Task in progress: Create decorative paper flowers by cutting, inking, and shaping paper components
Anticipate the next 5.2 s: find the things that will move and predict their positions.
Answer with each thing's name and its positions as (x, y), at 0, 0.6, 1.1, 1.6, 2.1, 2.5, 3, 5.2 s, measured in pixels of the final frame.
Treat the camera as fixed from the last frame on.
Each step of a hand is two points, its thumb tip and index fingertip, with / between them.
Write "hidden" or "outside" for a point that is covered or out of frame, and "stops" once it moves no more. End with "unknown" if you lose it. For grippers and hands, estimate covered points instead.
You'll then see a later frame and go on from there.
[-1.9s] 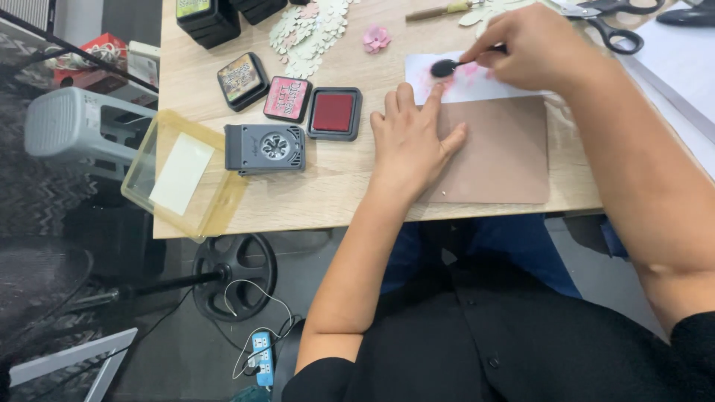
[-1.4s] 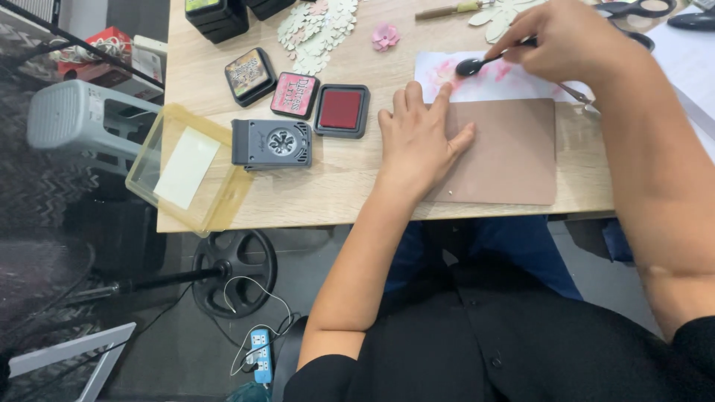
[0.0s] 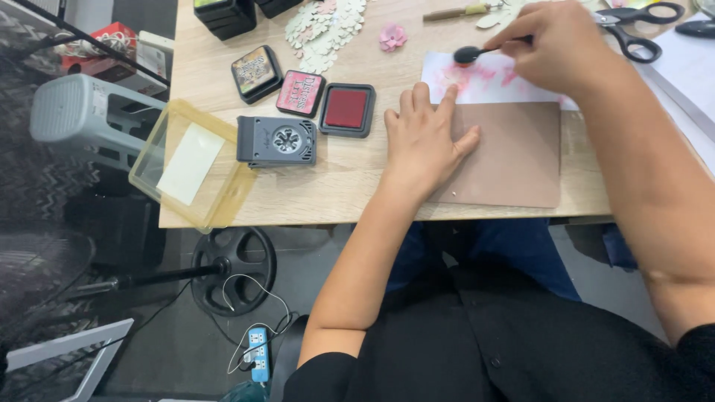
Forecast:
black oval blending brush: (489, 49) (493, 58) (493, 62) (478, 55) (476, 54) (562, 1) (585, 80) (580, 84)
left hand: (478, 130)/(454, 87) (478, 130)/(455, 85) (478, 130)/(453, 87) (478, 130)/(455, 86) (479, 129)/(455, 85) (478, 129)/(454, 79) (478, 158)/(463, 98) (436, 171)/(430, 189)
right hand: (506, 51)/(488, 54) (510, 57)/(488, 60) (510, 58)/(490, 62) (491, 54)/(468, 59) (494, 54)/(469, 59) (569, 10)/outside (602, 88)/(588, 78) (508, 15)/(503, 26)

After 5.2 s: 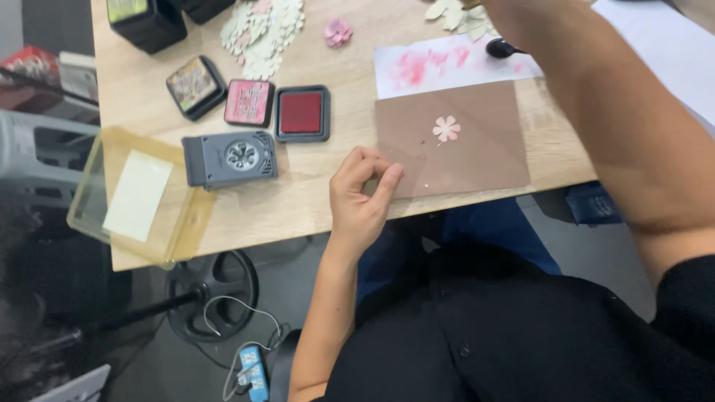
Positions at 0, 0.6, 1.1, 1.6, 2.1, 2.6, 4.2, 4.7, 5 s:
brown and green ball-tip stylus: hidden hidden hidden (456, 58) (447, 78) (440, 94) (423, 42) stops
left hand: (397, 166)/(394, 185) (395, 170)/(393, 182) (398, 168)/(396, 182) (394, 169)/(391, 181) (398, 164)/(395, 178) (397, 174)/(395, 184) (406, 162)/(406, 167) (417, 152)/(415, 157) (428, 127)/(415, 133)
right hand: outside/(439, 7) (434, 72)/(471, 107) (429, 93)/(466, 118) (464, 57)/(491, 97) (434, 86)/(469, 115) (435, 113)/(438, 113) unknown

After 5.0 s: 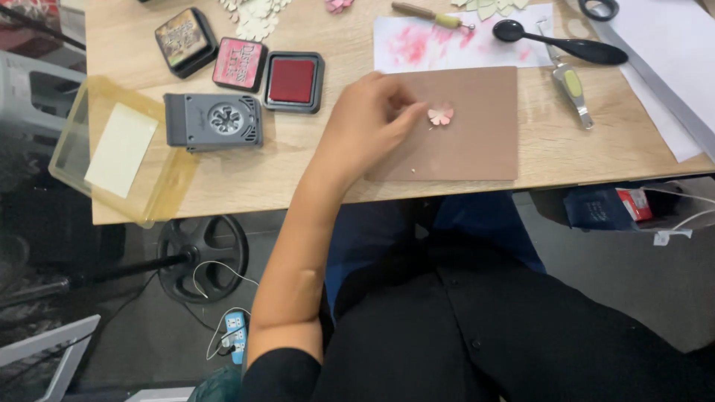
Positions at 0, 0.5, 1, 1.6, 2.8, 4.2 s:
small pale pink paper flower cutout: (440, 114) (441, 121) (445, 124) stops
brown and green loop-tip shaping tool: hidden (565, 112) (536, 112) (547, 98) (535, 123) (529, 119)
left hand: (425, 112)/(411, 117) (437, 122)/(430, 117) (437, 116)/(435, 112) (435, 118)/(430, 112) (439, 125)/(442, 94) (435, 125)/(438, 92)

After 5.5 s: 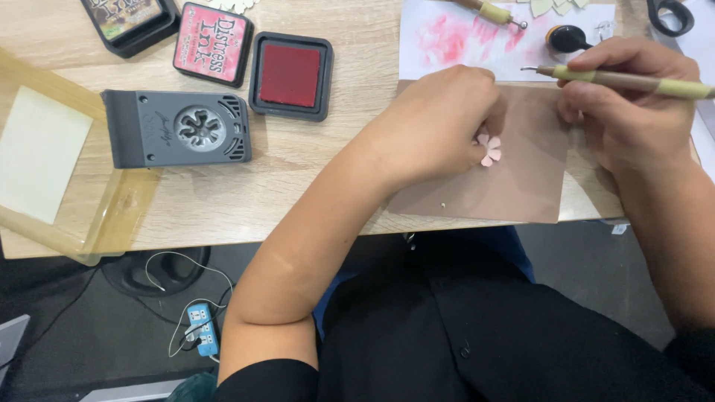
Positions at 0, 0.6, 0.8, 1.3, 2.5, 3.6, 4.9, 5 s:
brown and green loop-tip shaping tool: (629, 82) (597, 137) (604, 132) (598, 136) (602, 128) (585, 107) (640, 50) (640, 48)
left hand: (477, 147)/(483, 140) (485, 147)/(491, 94) (482, 145)/(491, 92) (486, 145)/(492, 92) (486, 144)/(492, 93) (487, 154)/(482, 90) (468, 151)/(493, 154) (467, 153)/(505, 146)
right hand: (568, 88)/(577, 67) (526, 141)/(526, 143) (535, 133)/(532, 136) (530, 138)/(526, 142) (534, 127)/(531, 131) (516, 128)/(518, 137) (587, 54)/(586, 48) (594, 54)/(592, 47)

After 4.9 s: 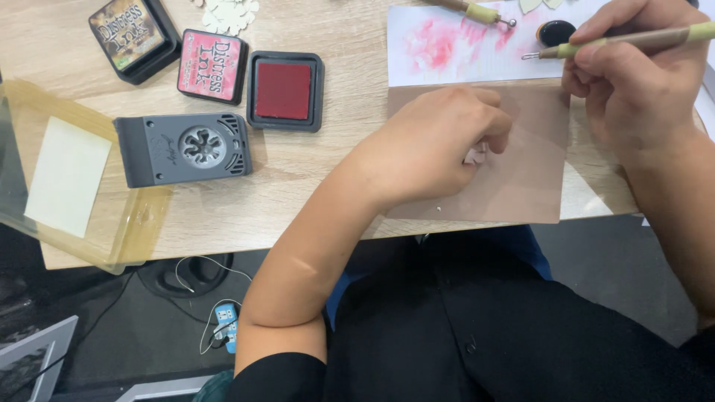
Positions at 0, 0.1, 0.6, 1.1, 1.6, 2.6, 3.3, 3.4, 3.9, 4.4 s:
small pale pink paper flower cutout: (476, 154) (471, 150) (471, 148) (470, 147) (471, 148) (472, 148) (472, 146) (472, 147) (474, 136) (469, 138)
brown and green loop-tip shaping tool: (637, 41) (637, 39) (587, 129) (581, 140) (593, 133) (582, 137) (573, 138) (583, 131) (606, 107) (629, 81)
left hand: (459, 155)/(485, 157) (457, 157)/(494, 149) (471, 143)/(467, 94) (471, 141)/(466, 93) (473, 145)/(466, 94) (469, 142)/(466, 93) (470, 143)/(466, 92) (471, 141)/(466, 91) (472, 135)/(464, 88) (470, 132)/(478, 129)
right hand: (582, 49)/(580, 43) (589, 48)/(587, 41) (506, 135)/(506, 137) (510, 140)/(510, 141) (516, 133)/(522, 137) (507, 136)/(505, 133) (503, 129)/(505, 127) (505, 126)/(508, 126) (523, 113)/(528, 111) (556, 73)/(545, 61)

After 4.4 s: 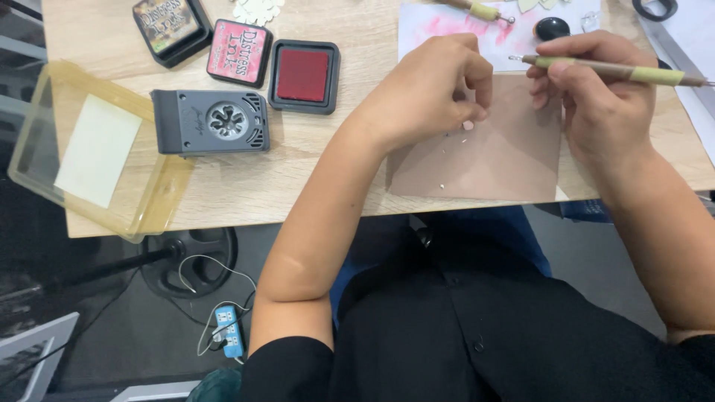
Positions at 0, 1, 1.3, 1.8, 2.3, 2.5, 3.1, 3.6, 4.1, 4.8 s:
brown and green loop-tip shaping tool: (614, 70) (532, 62) (536, 60) (535, 60) (539, 58) (538, 55) (536, 58) (549, 49) (542, 66) (547, 60)
left hand: (472, 115)/(479, 112) (525, 202)/(453, 116) (524, 201)/(454, 114) (523, 200)/(455, 116) stops
right hand: (550, 65)/(540, 54) (481, 99)/(470, 107) (483, 94)/(476, 105) (482, 95)/(472, 104) (483, 94)/(475, 103) (481, 88)/(475, 98) (480, 93)/(475, 103) (490, 89)/(483, 99) (491, 92)/(481, 102) (494, 93)/(489, 101)

